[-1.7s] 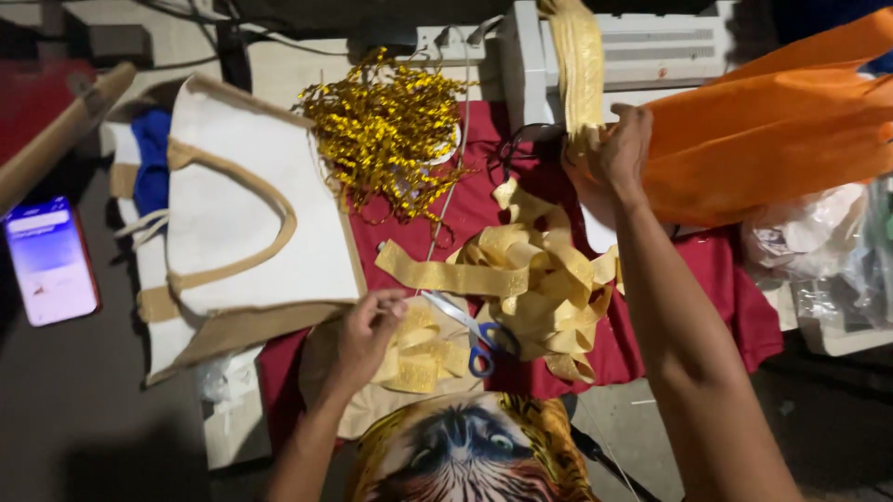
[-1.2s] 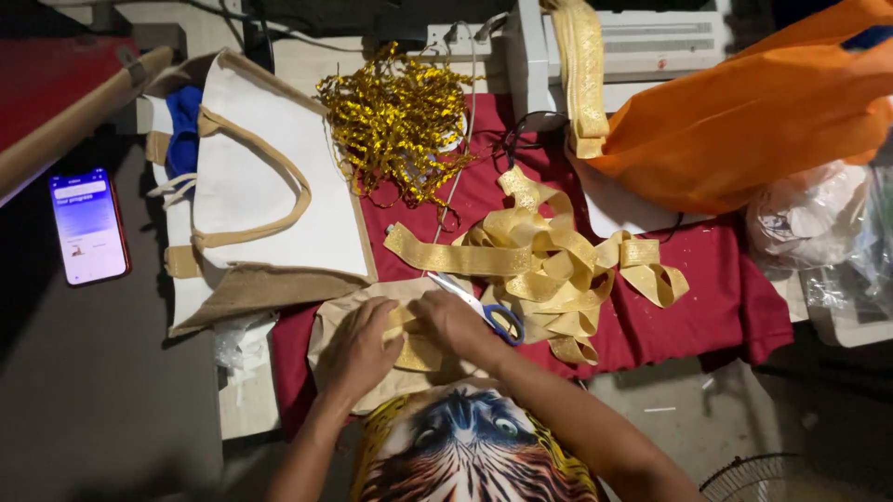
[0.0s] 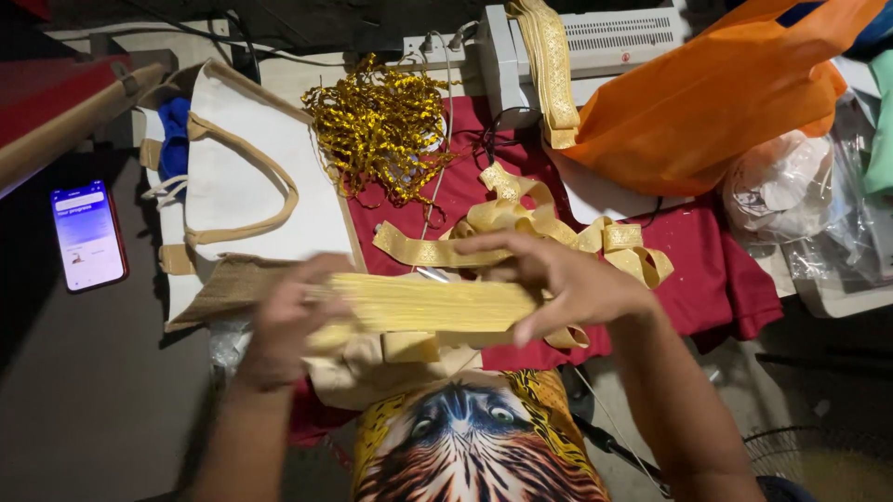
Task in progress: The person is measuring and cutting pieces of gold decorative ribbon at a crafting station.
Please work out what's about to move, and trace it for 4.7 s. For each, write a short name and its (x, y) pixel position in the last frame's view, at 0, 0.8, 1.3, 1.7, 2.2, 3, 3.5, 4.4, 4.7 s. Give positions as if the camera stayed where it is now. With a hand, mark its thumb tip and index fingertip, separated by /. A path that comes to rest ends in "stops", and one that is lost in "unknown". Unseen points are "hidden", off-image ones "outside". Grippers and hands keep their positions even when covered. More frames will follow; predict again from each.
cut length of gold ribbon: (426, 307) (505, 244) (480, 246) (432, 272) (431, 231) (433, 204) (510, 236) (359, 330) (374, 298)
left hand: (343, 299)/(353, 277) (231, 282)/(233, 266) (320, 278)/(310, 268) (257, 284)/(250, 275) (287, 231)/(296, 240) (196, 256)/(196, 265) (363, 335)/(373, 297) (303, 302)/(314, 292) (352, 279)/(360, 272)
right hand: (506, 332)/(468, 239) (759, 176)/(757, 135) (606, 210)/(583, 151) (571, 194)/(554, 159) (566, 233)/(555, 220) (744, 148)/(736, 157) (738, 171)/(740, 175) (448, 256)/(453, 254) (382, 243)/(395, 221)

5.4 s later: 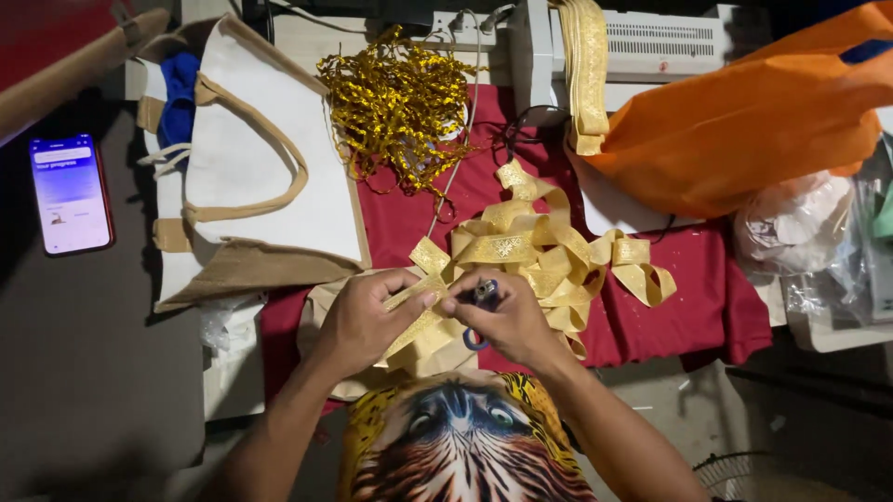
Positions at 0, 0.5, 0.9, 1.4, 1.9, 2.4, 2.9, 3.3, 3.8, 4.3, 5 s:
cut length of gold ribbon: (421, 321) (433, 343) (437, 341) (443, 343) (448, 348) (454, 350) (453, 348) (441, 339) (450, 347) (449, 342) (398, 293)
small blue lighter: (484, 293) (505, 352) (506, 352) (505, 351) (500, 339) (504, 335) (503, 331) (500, 338) (504, 333) (504, 308) (507, 344)
left hand: (431, 293)/(428, 295) (441, 313)/(434, 315) (455, 319)/(445, 325) (463, 323)/(455, 330) (468, 332)/(455, 336) (475, 340)/(458, 345) (472, 334)/(458, 337) (460, 318)/(451, 327) (468, 331)/(457, 334) (465, 320)/(460, 324) (334, 223)/(350, 221)
right hand: (448, 308)/(449, 298) (510, 316)/(474, 329) (507, 315)/(484, 338) (508, 309)/(472, 337) (505, 304)/(464, 313) (508, 294)/(473, 311) (505, 292)/(473, 314) (503, 300)/(467, 316) (504, 294)/(467, 310) (522, 260)/(460, 280) (474, 355)/(475, 347)

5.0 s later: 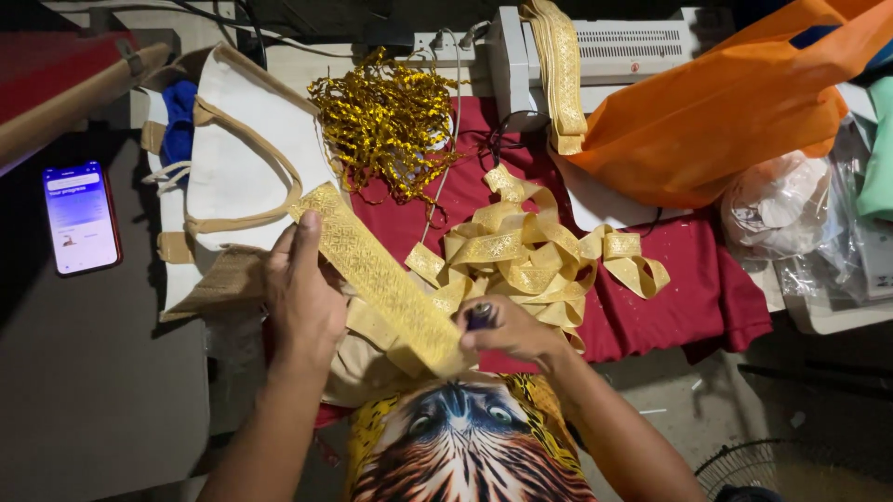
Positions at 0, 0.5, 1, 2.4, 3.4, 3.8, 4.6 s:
cut length of gold ribbon: (384, 286) (452, 310) (450, 282) (452, 301) (458, 305) (382, 294) (421, 296)
small blue lighter: (480, 317) (481, 271) (599, 263) (509, 260) (528, 267) (468, 286) (493, 292)
left hand: (316, 219)/(332, 219) (453, 290)/(452, 286) (302, 250)/(292, 260) (415, 278)/(417, 291) (400, 296)/(392, 306) (464, 327)/(451, 312) (436, 291)/(437, 290)
right hand: (463, 343)/(465, 337) (461, 287)/(459, 288) (587, 292)/(583, 282) (495, 288)/(501, 285) (513, 296)/(526, 296) (459, 314)/(464, 307) (496, 283)/(475, 294)

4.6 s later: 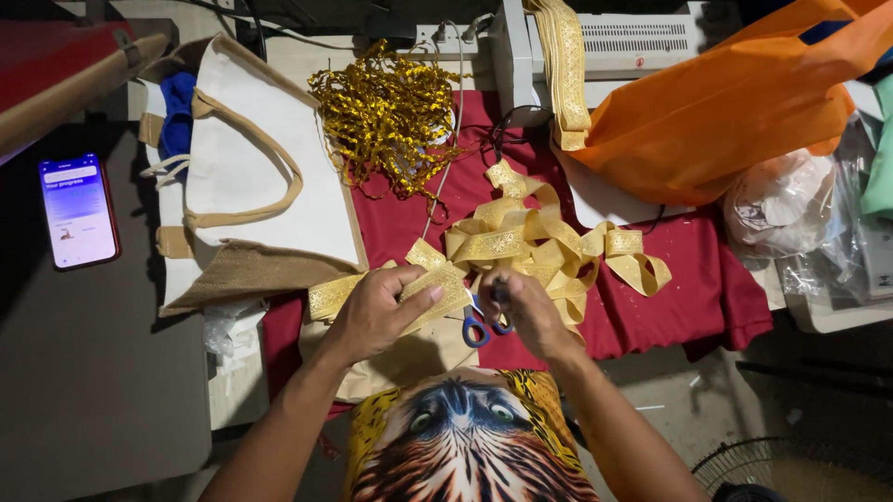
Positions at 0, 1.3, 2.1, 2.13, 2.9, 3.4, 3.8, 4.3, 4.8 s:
cut length of gold ribbon: (426, 296) (438, 303) (443, 305) (443, 305) (438, 295) (442, 303) (438, 294) stops
small blue lighter: (498, 293) (481, 297) (479, 286) (479, 286) (480, 300) (481, 286) (482, 297) (486, 274) (484, 269)
left hand: (441, 291)/(442, 290) (455, 301)/(458, 298) (459, 308)/(445, 318) (458, 306)/(446, 316) (450, 291)/(450, 296) (458, 303)/(453, 306) (452, 293)/(452, 295) (443, 281)/(438, 293) (427, 273)/(429, 287)
right hand: (501, 284)/(479, 294) (493, 282)/(464, 293) (493, 274)/(465, 295) (494, 274)/(465, 292) (492, 284)/(465, 312) (495, 272)/(467, 288) (493, 277)/(466, 297) (513, 264)/(458, 260) (471, 274)/(469, 268)

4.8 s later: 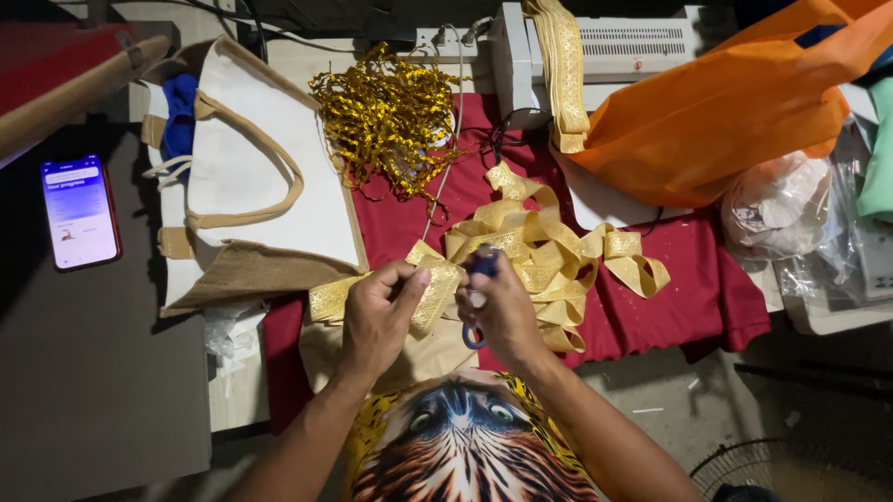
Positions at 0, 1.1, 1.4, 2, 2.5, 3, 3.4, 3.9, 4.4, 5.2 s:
cut length of gold ribbon: (433, 290) (429, 305) (428, 305) (428, 306) (374, 310) (370, 306) (363, 295) (365, 309) (394, 299) (396, 273)
small blue lighter: (483, 269) (459, 267) (489, 266) (468, 274) (430, 248) (371, 211) stops
left hand: (426, 274)/(428, 288) (439, 290)/(433, 291) (434, 289)/(430, 291) (434, 292)/(429, 298) (384, 310)/(383, 312) (366, 301)/(367, 302) (335, 288)/(340, 286) (340, 303)/(349, 301) (387, 296)/(388, 299) (384, 256)/(392, 253)
right hand: (470, 274)/(469, 268) (470, 273)/(461, 256) (501, 255)/(480, 245) (477, 266)/(458, 258) (435, 243)/(434, 249) (398, 268)/(379, 270) (414, 311)/(410, 301) (435, 273)/(440, 261) (498, 200)/(490, 201) (473, 277)/(468, 261)

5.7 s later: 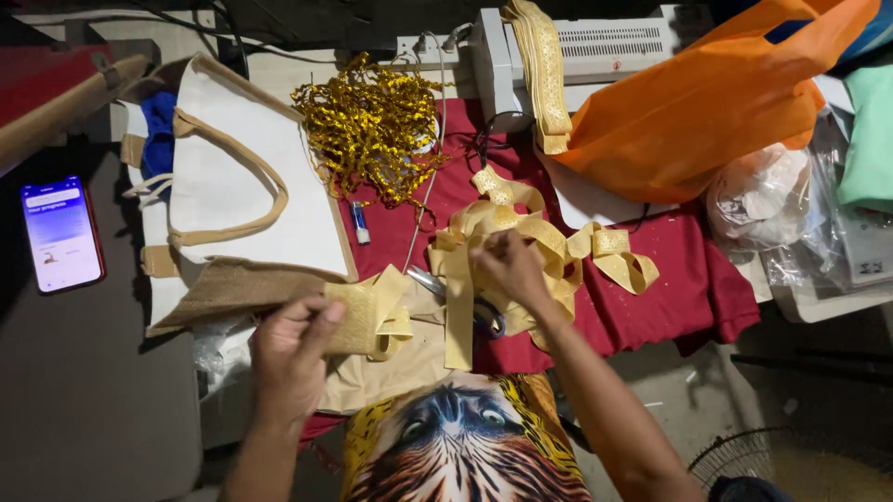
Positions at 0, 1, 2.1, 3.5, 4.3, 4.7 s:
cut length of gold ribbon: (366, 315) (373, 313) (427, 308) (413, 326) (381, 304) (366, 320)
long tangled gold ribbon: (516, 254) (537, 253) (543, 280) (537, 259) (523, 285) (535, 293)
left hand: (332, 313)/(336, 309) (363, 316)/(369, 318) (437, 314)/(428, 312) (416, 331)/(423, 326) (442, 316)/(452, 312) (408, 317)/(416, 282)
right hand: (479, 253)/(493, 244) (656, 157)/(648, 145) (507, 282)/(515, 270) (465, 279)/(459, 248) (436, 357)/(430, 313) (552, 333)/(546, 328)

